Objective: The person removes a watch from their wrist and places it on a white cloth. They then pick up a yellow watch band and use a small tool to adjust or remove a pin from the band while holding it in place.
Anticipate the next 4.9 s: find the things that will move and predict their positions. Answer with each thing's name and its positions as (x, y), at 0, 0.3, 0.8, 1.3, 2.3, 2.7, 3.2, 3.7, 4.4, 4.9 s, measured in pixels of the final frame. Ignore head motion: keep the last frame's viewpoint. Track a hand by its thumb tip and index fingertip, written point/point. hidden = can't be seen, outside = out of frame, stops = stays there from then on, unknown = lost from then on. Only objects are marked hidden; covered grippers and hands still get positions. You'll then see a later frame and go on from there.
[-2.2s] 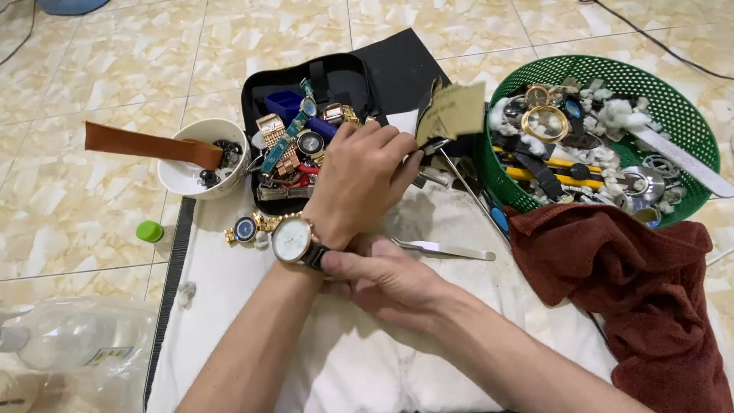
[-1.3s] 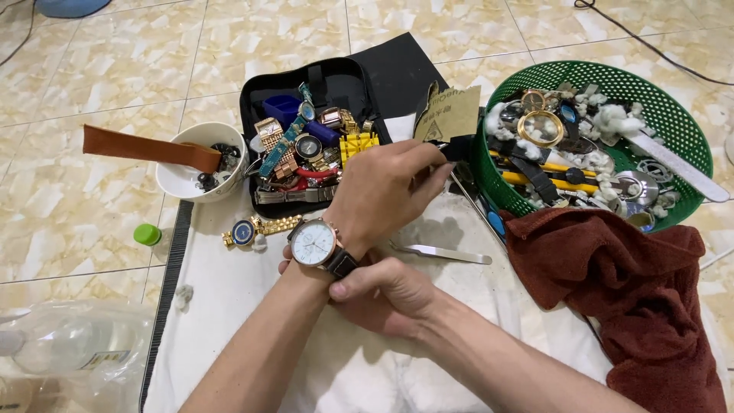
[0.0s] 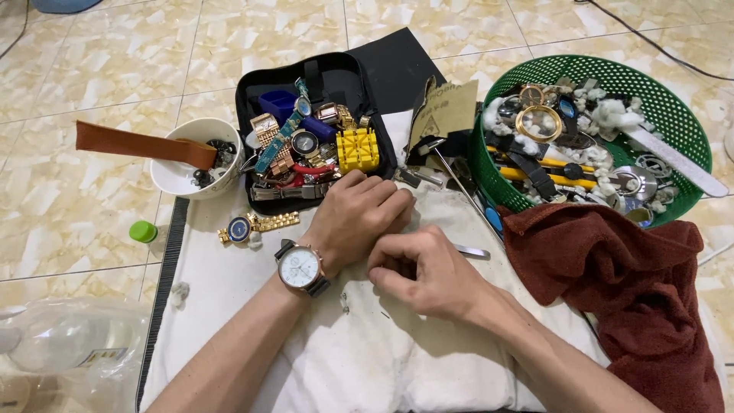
left hand: (414, 203)/(402, 201) (414, 204)/(403, 203) (413, 202)/(406, 199) (412, 200)/(402, 202) (415, 197)/(404, 195) (422, 207)/(411, 199) (423, 205)/(411, 198) (420, 198)/(405, 197) (421, 201)/(406, 201) (335, 120)/(353, 128)
right hand: (372, 272)/(371, 280) (372, 271)/(370, 277) (376, 270)/(371, 276) (371, 271)/(369, 278) (373, 271)/(369, 277) (374, 270)/(370, 278) (373, 270)/(371, 280) (373, 273)/(371, 279) (373, 273)/(369, 279) (352, 273)/(346, 268)

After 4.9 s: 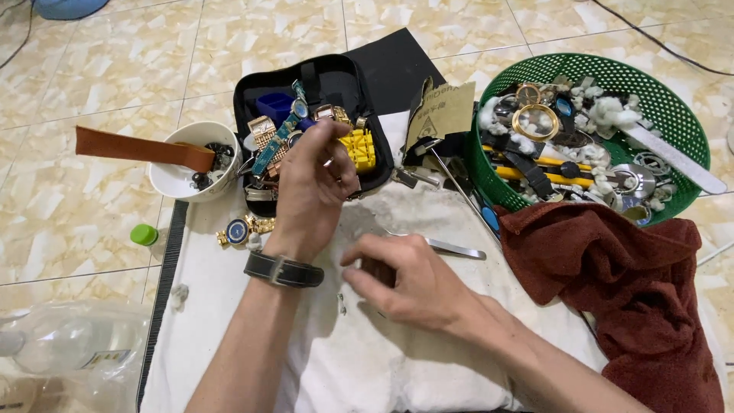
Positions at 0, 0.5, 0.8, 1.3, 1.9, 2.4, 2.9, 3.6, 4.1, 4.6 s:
white-dial watch with black leather strap: (282, 271) (279, 279) (289, 276) (297, 282) (289, 277) (283, 270) (291, 268) (282, 266) (293, 245) (339, 219)
left hand: (327, 122)/(345, 129) (282, 127)/(305, 149) (291, 135)/(314, 162) (333, 144)/(340, 171) (314, 132)/(328, 152) (314, 128)/(328, 153) (315, 126)/(331, 157) (302, 106)/(318, 135) (325, 153)/(334, 149) (337, 247)/(350, 209)
right hand: (347, 274)/(340, 268) (302, 294)/(316, 281) (324, 295)/(334, 280) (337, 311)/(353, 290) (319, 308)/(333, 291) (310, 281)/(346, 295) (318, 278)/(352, 295) (332, 289)/(343, 270) (356, 243)/(349, 213) (409, 197)/(416, 187)

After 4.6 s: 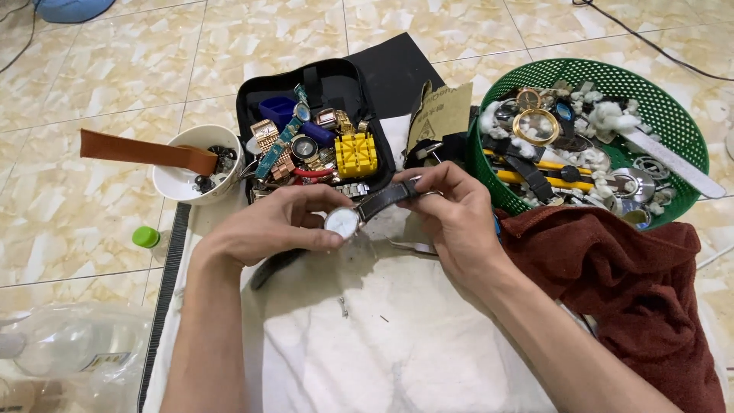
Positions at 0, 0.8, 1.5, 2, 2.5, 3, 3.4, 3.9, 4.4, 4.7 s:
white-dial watch with black leather strap: (342, 223) (344, 239) (329, 198) (372, 179) (384, 154) (522, 145) (580, 171) (556, 136) (549, 115) (549, 115)
left hand: (340, 250)/(353, 212) (342, 256)/(352, 228) (328, 237)/(343, 176) (383, 221)/(383, 166) (413, 171)/(389, 153) (511, 178)/(514, 144) (558, 169)/(587, 155) (568, 178)/(567, 166) (573, 199)/(598, 170) (568, 186)/(582, 160)
right hand: (412, 201)/(418, 191) (415, 186)/(409, 177) (389, 197)/(378, 185) (361, 231)/(388, 155) (393, 219)/(397, 211) (382, 229)/(394, 238) (381, 234)/(389, 235) (373, 232)/(385, 229) (380, 220)/(394, 226) (383, 218)/(394, 222)

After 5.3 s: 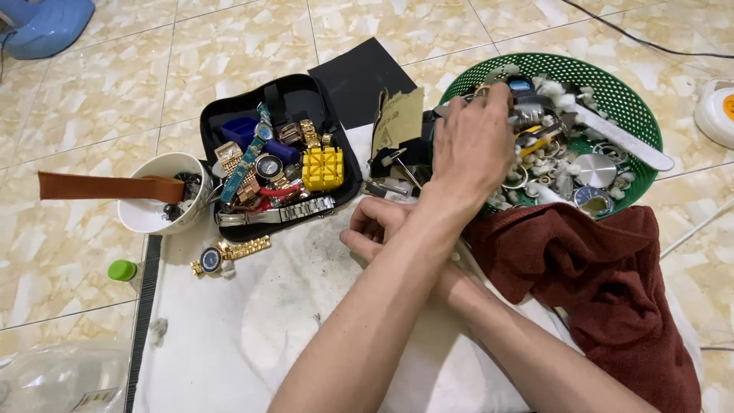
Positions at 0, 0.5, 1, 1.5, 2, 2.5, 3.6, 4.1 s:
gold metal watch band: hidden hidden hidden (477, 163) (353, 202) (341, 209) (354, 207) (322, 211)
left hand: (499, 131)/(504, 115) (535, 194)/(526, 175) (537, 185)/(536, 181) (461, 157)/(458, 138) (328, 216)/(320, 197) (326, 231)/(314, 217) (341, 234)/(331, 197) (319, 215)/(324, 216)
right hand: (346, 236)/(358, 235) (346, 233)/(356, 237) (343, 236)/(355, 241) (335, 254)/(343, 253) (352, 222)/(351, 180) (350, 214)/(343, 199) (353, 213)/(349, 193) (346, 226)/(342, 205)

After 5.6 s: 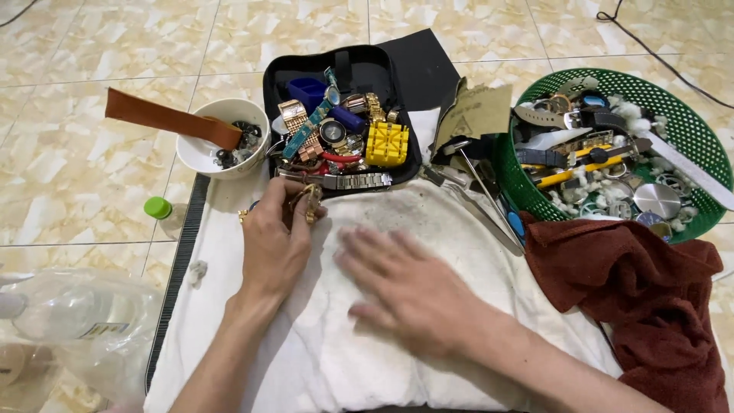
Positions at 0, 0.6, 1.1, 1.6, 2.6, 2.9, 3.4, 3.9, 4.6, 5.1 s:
gold metal watch band: (311, 203) (346, 225) (350, 219) (307, 205) (261, 203) (252, 203) (253, 203) (242, 211) (254, 208) (249, 209)
left hand: (304, 200)/(309, 198) (375, 276)/(368, 249) (377, 251)/(373, 245) (337, 224)/(337, 216) (287, 213)/(282, 181) (279, 207)/(274, 178) (272, 204)/(276, 177) (265, 209)/(267, 184) (282, 221)/(273, 186) (262, 219)/(269, 185)
right hand: (345, 316)/(331, 252) (397, 301)/(388, 281) (405, 309)/(408, 288) (421, 289)/(422, 280) (348, 220)/(342, 225) (315, 250)/(302, 217) (318, 362)/(303, 288) (283, 334)/(292, 242) (382, 275)/(375, 217) (386, 255)/(402, 200)

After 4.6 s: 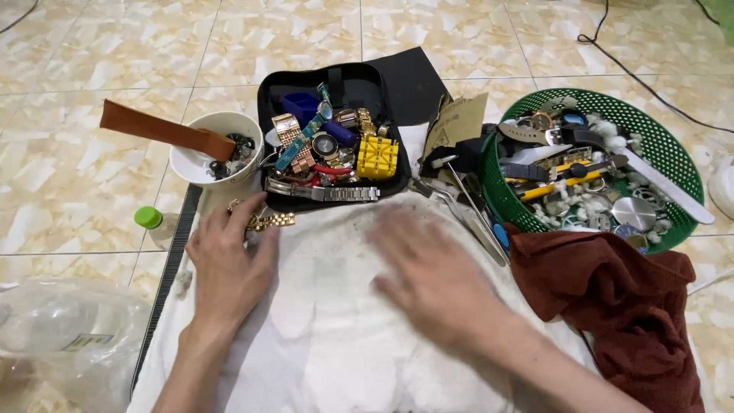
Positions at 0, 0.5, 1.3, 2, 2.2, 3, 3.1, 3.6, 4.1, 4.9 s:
gold metal watch band: (247, 217) (241, 218) (240, 221) (239, 219) (241, 219) (231, 222) (231, 224) (233, 222) (235, 223) (250, 226)
left hand: (274, 230)/(265, 195) (254, 229)/(262, 195) (255, 229)/(264, 196) (253, 229)/(260, 195) (258, 227)/(261, 194) (250, 224)/(255, 191) (248, 224)/(254, 193) (247, 224)/(257, 194) (252, 222)/(258, 197) (270, 225)/(274, 196)
right hand: (371, 284)/(365, 227) (376, 265)/(392, 211) (370, 273)/(363, 221) (307, 310)/(301, 254) (317, 302)/(311, 243) (376, 250)/(395, 203) (292, 333)/(277, 276) (403, 265)/(408, 210) (360, 270)/(366, 218) (384, 224)/(379, 216)

